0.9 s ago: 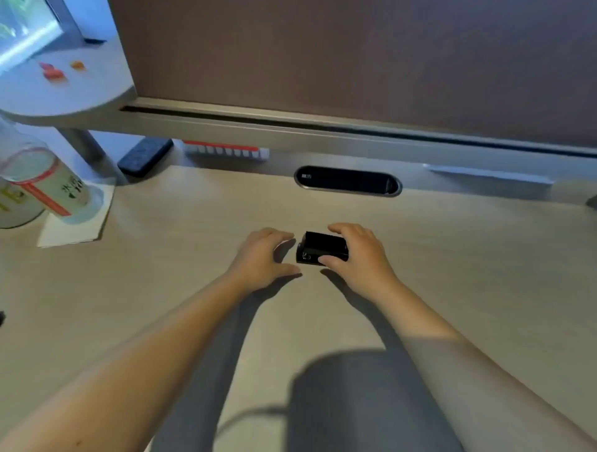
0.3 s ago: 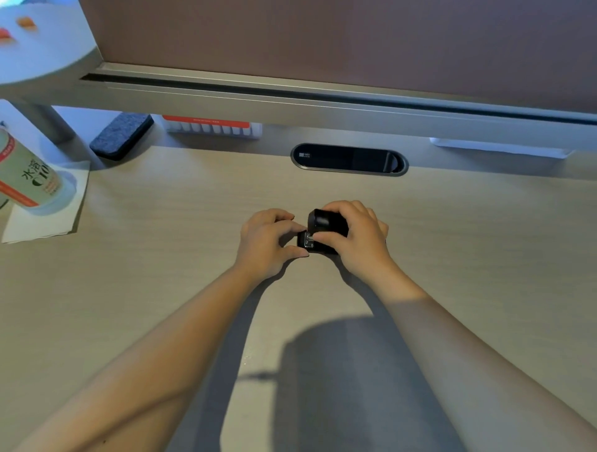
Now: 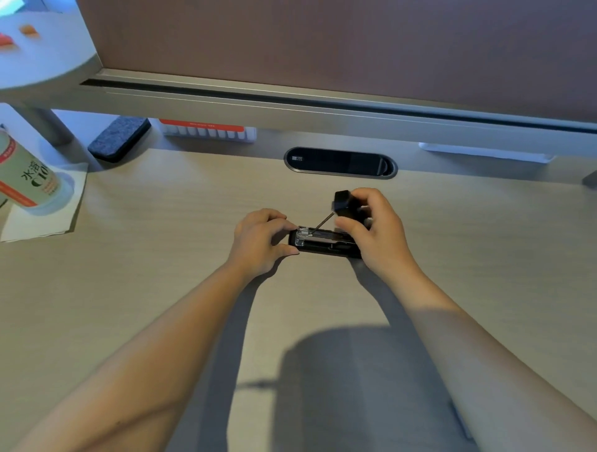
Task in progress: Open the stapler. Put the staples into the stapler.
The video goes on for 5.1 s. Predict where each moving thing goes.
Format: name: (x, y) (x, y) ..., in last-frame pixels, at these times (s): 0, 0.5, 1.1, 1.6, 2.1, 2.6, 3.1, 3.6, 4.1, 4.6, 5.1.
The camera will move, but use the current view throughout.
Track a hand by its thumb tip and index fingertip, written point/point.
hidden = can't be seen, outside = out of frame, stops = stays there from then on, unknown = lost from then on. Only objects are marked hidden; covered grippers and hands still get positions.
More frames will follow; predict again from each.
black stapler: (330, 238) (360, 243) (374, 269) (378, 328) (383, 357) (348, 387) (350, 386) (348, 386) (348, 381) (386, 392) (375, 401)
silver strip of staples: (460, 420) (460, 420) (460, 420) (462, 419) (422, 422) (339, 394) (342, 387) (342, 385) (329, 387) stops
left hand: (296, 247)/(294, 225) (294, 251)/(290, 228) (305, 279)/(302, 260) (312, 343)/(306, 314) (312, 372)/(306, 338) (308, 396)/(312, 362) (309, 394)/(314, 358) stops
right hand: (334, 216)/(341, 196) (425, 227)/(440, 204) (422, 292)/(475, 258) (440, 423)/(463, 409) (433, 432)/(425, 411) (348, 402)/(345, 377) (351, 395)/(346, 372) (351, 401)/(356, 380) (349, 404)/(354, 371) (455, 402)/(522, 383) (416, 399)/(449, 373)

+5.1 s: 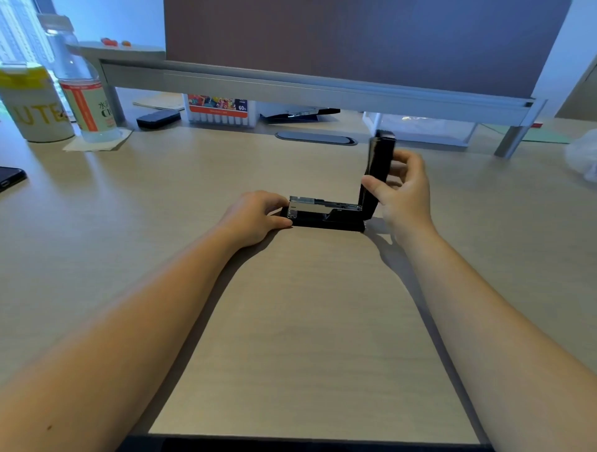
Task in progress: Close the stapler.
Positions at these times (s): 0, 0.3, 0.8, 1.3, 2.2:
black stapler: (343, 212) (322, 207) (326, 206) (326, 207) (321, 193)
left hand: (290, 216)/(293, 201) (290, 217)/(294, 202) (300, 201)/(292, 197) (300, 184)/(294, 199) (298, 204)/(288, 192)
right hand: (366, 171)/(384, 151) (326, 192)/(322, 161) (334, 216)/(345, 187) (334, 223)/(345, 198) (336, 206)/(348, 186)

